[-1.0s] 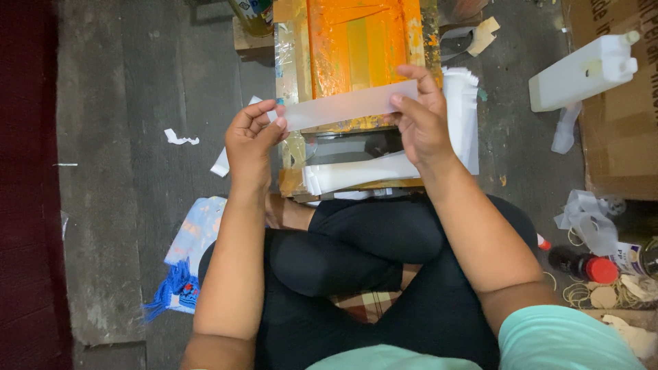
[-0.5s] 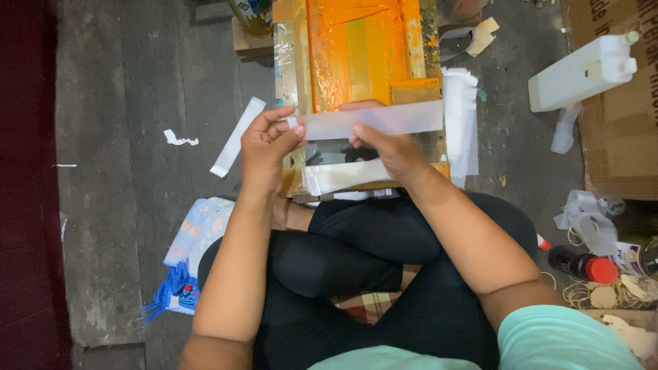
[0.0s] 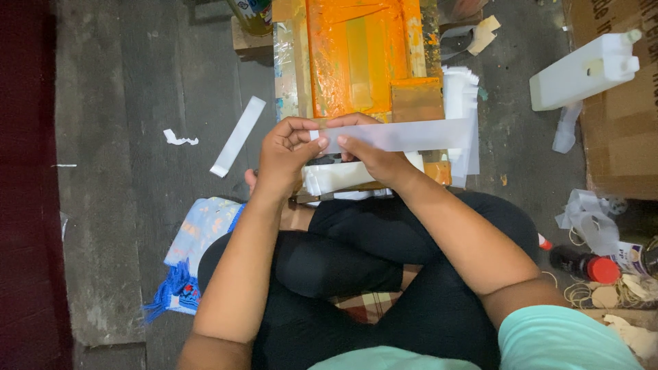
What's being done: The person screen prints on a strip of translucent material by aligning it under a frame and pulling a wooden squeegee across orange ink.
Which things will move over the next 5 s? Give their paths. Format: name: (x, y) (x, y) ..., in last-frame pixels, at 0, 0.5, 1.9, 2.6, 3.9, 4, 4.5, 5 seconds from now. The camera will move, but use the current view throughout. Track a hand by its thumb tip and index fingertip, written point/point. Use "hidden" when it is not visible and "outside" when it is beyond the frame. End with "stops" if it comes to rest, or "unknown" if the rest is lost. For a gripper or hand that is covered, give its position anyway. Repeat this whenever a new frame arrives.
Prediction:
translucent white strip: (392, 137) (375, 133) (315, 116) (312, 111) (302, 134) (304, 133) (322, 124) (344, 118)
left hand: (325, 140)/(315, 126) (311, 132)/(304, 121) (253, 113)/(237, 103) (275, 115)/(277, 96) (330, 128)/(331, 115) (329, 126)/(331, 114) (312, 125)/(316, 108) (306, 122)/(309, 105)
right hand: (339, 139)/(329, 126) (345, 132)/(336, 118) (370, 113)/(362, 97) (385, 108)/(370, 94) (350, 134)/(348, 115) (353, 132)/(351, 113) (372, 118)/(370, 97) (397, 109)/(391, 85)

